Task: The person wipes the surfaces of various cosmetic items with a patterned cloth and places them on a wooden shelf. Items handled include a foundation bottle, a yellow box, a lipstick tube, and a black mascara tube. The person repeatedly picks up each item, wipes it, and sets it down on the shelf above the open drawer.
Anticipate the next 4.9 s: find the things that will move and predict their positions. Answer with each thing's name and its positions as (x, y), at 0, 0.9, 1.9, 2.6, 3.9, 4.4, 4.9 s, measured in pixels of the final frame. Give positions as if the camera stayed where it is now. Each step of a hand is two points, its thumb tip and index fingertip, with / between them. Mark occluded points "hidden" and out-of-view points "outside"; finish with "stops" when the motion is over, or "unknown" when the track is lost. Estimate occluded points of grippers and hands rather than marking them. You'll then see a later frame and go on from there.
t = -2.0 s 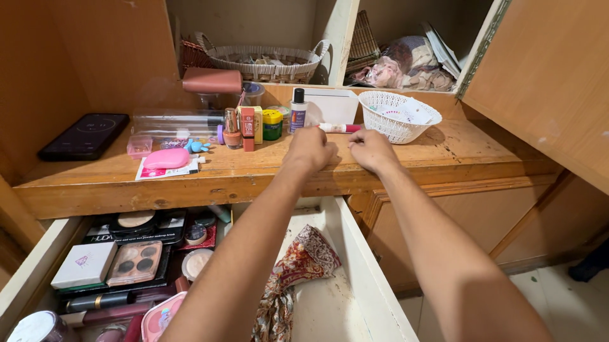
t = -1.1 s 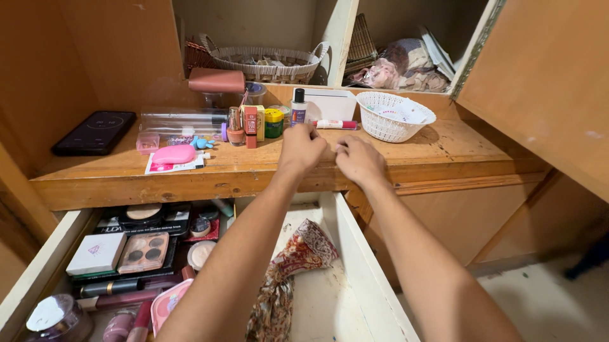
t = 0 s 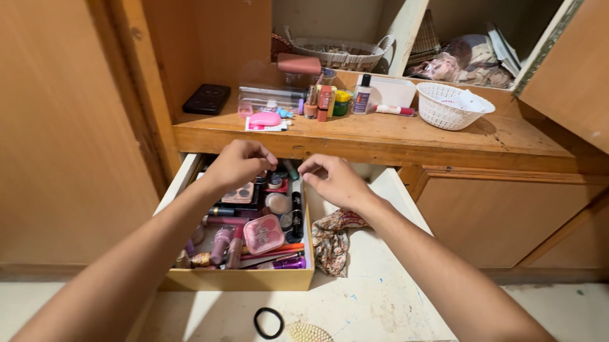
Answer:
patterned cloth: (331, 233) (331, 233) (331, 233) (331, 233) (331, 233) (338, 228) (354, 172)
black mascara tube: (297, 214) (297, 214) (297, 214) (297, 214) (299, 180) (289, 166) (288, 176)
left hand: (265, 163)/(272, 164) (273, 197)/(278, 192) (279, 208)/(283, 201) (280, 210)/(284, 202) (306, 195)/(309, 172) (293, 176)/(282, 175) (292, 189)/(288, 171)
right hand: (306, 176)/(302, 170) (304, 219)/(295, 210) (301, 244)/(295, 204) (300, 243)/(297, 199) (312, 182)/(315, 170) (340, 238)/(327, 214) (363, 155)/(361, 143)

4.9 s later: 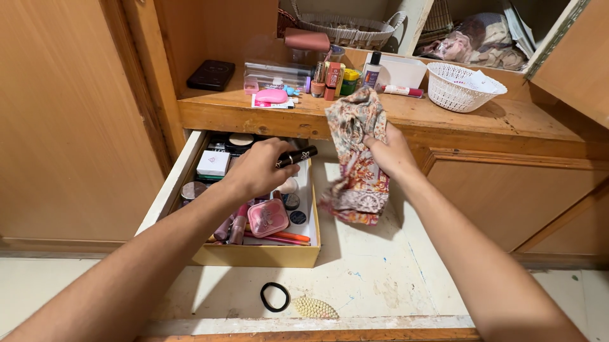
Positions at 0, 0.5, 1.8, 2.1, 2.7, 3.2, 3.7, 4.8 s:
patterned cloth: (358, 157) (300, 147) (309, 169) (319, 171) (317, 174) (324, 137) (312, 145) (312, 150)
black mascara tube: (291, 159) (277, 151) hidden hidden (290, 155) (291, 137) (306, 122) (295, 109)
left hand: (295, 171)/(291, 153) (288, 162)/(282, 142) (291, 154)/(292, 157) (303, 162)/(300, 149) (294, 166)/(299, 146) (294, 145)/(292, 125) (291, 139)/(300, 121) (302, 124)/(291, 102)
right hand: (368, 139)/(366, 127) (312, 174)/(298, 137) (319, 158)/(314, 141) (317, 156)/(320, 137) (306, 161)/(309, 139) (331, 122)/(329, 123) (316, 132)/(309, 137) (314, 138)/(312, 140)

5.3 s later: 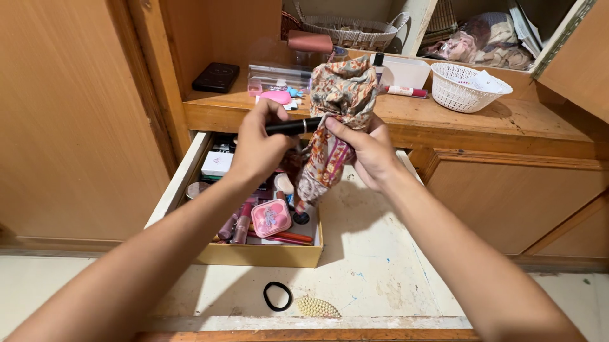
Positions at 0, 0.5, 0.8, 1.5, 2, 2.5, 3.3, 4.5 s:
patterned cloth: (333, 128) (320, 150) (316, 160) (317, 160) (314, 161) (319, 151) (320, 151) (314, 169)
black mascara tube: (297, 126) (289, 139) (285, 137) (282, 147) (281, 154) (294, 135) (284, 149) (289, 124)
left hand: (294, 138)/(284, 120) (297, 150)/(293, 132) (294, 146)/(286, 149) (297, 143)/(298, 149) (295, 140)/(294, 151) (291, 125)/(288, 146) (295, 134)/(293, 151) (297, 121)/(296, 112)
right hand: (334, 124)/(334, 112) (314, 141)/(316, 131) (313, 149)/(316, 119) (316, 143)/(314, 130) (317, 140)/(317, 138) (323, 133)/(320, 122) (328, 132)/(328, 127) (311, 149)/(313, 144)

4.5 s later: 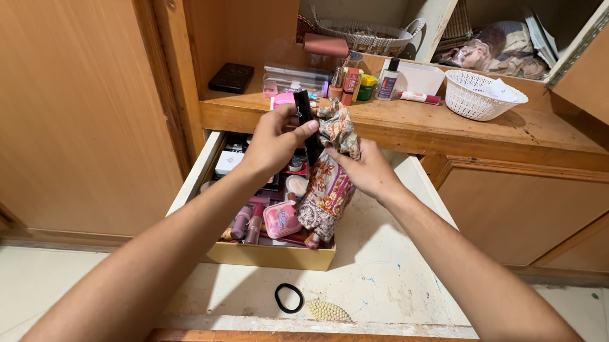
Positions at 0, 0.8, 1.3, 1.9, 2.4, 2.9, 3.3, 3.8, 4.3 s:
patterned cloth: (329, 171) (339, 156) (341, 160) (335, 171) (338, 160) (345, 164) (343, 158) (344, 165) (328, 171)
black mascara tube: (307, 125) (314, 140) (314, 146) (312, 149) (313, 146) (315, 142) (312, 146) (314, 150) (311, 114)
left hand: (316, 123)/(314, 114) (322, 149)/(315, 131) (326, 157)/(315, 139) (319, 161)/(308, 136) (312, 159)/(319, 133) (325, 154)/(323, 134) (323, 157)/(322, 138) (326, 159)/(324, 140) (316, 115)/(304, 92)
right hand: (327, 151)/(329, 146) (335, 138)/(336, 130) (335, 146)/(333, 136) (326, 159)/(327, 144) (342, 131)/(338, 133) (343, 134)/(343, 129) (335, 141)/(336, 139) (334, 143)/(334, 143) (332, 134)/(323, 135)

